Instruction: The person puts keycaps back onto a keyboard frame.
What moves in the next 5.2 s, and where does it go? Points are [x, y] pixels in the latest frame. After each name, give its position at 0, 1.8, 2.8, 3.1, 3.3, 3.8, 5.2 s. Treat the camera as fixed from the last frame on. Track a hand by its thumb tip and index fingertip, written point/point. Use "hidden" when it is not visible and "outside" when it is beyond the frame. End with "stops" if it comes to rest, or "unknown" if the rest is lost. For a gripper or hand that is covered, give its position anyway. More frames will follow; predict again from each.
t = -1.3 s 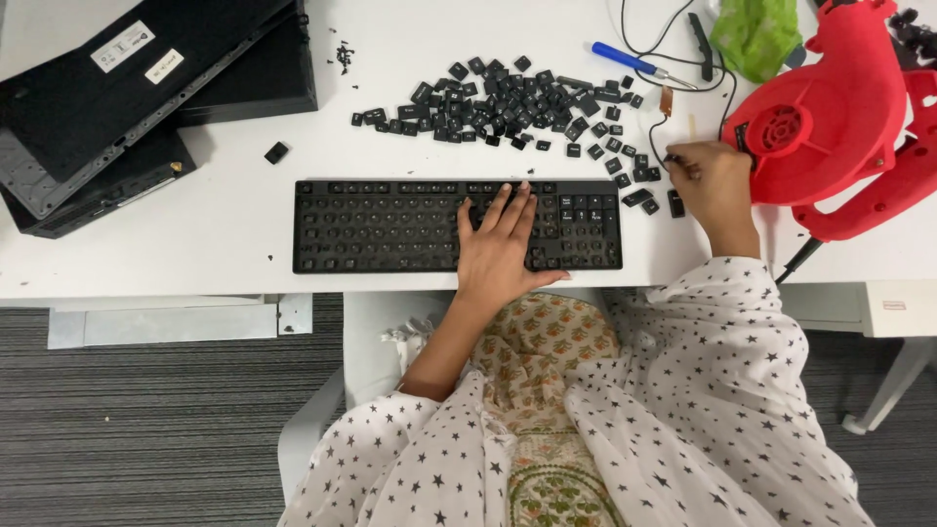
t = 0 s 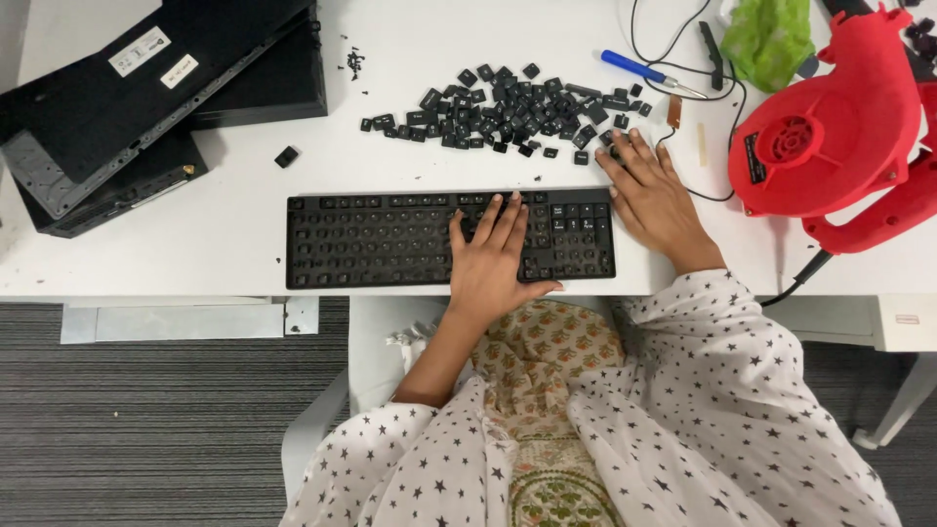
black keyboard frame: [449, 239] [449, 239] [449, 239] [437, 251] [426, 259] [451, 253] [481, 221]
pile of black keycaps: [515, 114] [520, 115] [503, 120] [506, 125] [504, 125] [488, 105] [487, 88]
left hand: [559, 292]/[518, 209] [609, 366]/[612, 376] [525, 275]/[523, 268] [417, 220]/[370, 169] [400, 235]/[342, 191] [450, 249]/[400, 189] [482, 211]/[436, 162]

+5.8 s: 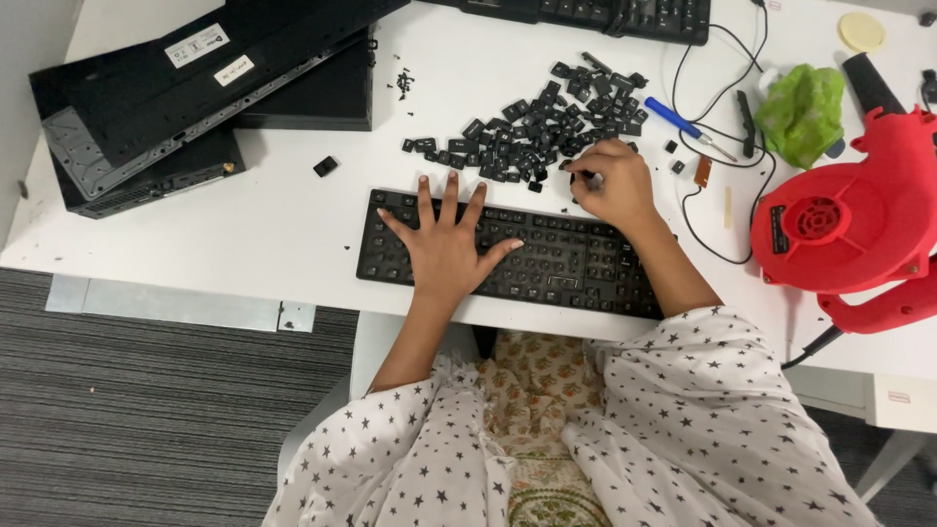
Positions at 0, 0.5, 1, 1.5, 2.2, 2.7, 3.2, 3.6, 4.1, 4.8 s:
right hand: [579, 179]/[571, 170] [586, 201]/[581, 186] [587, 170]/[585, 160] [588, 183]/[589, 174] [587, 192]/[594, 180] [596, 202]/[593, 196] [585, 179]/[575, 170] [578, 182]/[580, 168] [581, 177]/[571, 170] [545, 182]/[546, 171]

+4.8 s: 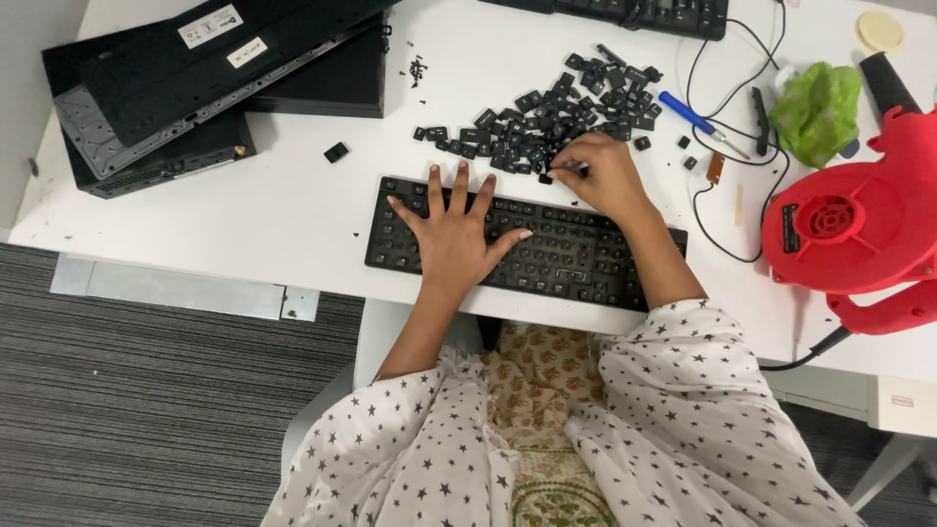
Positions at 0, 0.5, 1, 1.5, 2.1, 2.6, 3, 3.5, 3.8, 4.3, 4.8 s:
small black keycap: hidden [555, 168] [554, 168] [558, 161] [633, 211] [700, 256] [673, 256] [654, 262] [653, 262] [654, 254] [667, 235]
left hand: [527, 232]/[488, 181] [529, 232]/[488, 183] [528, 232]/[488, 183] [528, 233]/[488, 182] [527, 232]/[489, 183] [581, 268]/[542, 192] [642, 336]/[630, 232] [645, 327]/[623, 228] [647, 330]/[623, 230] stops
right hand: [554, 175]/[556, 164] [566, 167]/[556, 163] [555, 177]/[555, 163] [564, 167]/[559, 156] [611, 179]/[613, 161] [700, 263]/[704, 250] [678, 259]/[687, 253] [660, 277]/[663, 255] [659, 278]/[659, 246] [664, 275]/[662, 254] [675, 249]/[673, 239]

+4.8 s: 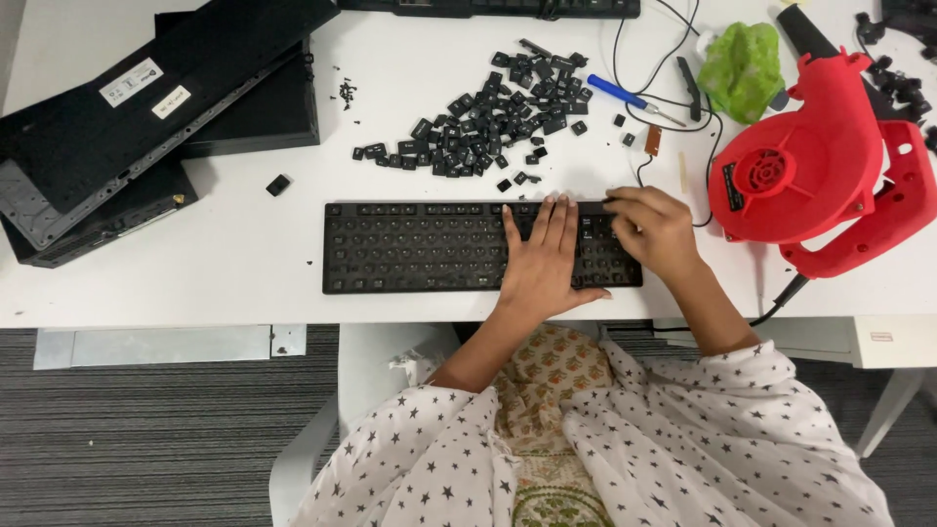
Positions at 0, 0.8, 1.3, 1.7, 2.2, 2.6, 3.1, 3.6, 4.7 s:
small black keycap: [608, 202] [592, 129] stops
small black keycap: hidden hidden [647, 206] [643, 205] [642, 206] [642, 205] [646, 204] [646, 205] [615, 212]
right hand: [616, 214]/[611, 204] [638, 151]/[635, 134] [650, 210]/[648, 197] [644, 212]/[645, 196] [643, 213]/[643, 197] [643, 211]/[645, 197] [645, 210]/[648, 199] [647, 210]/[650, 200] [616, 224]/[620, 199]

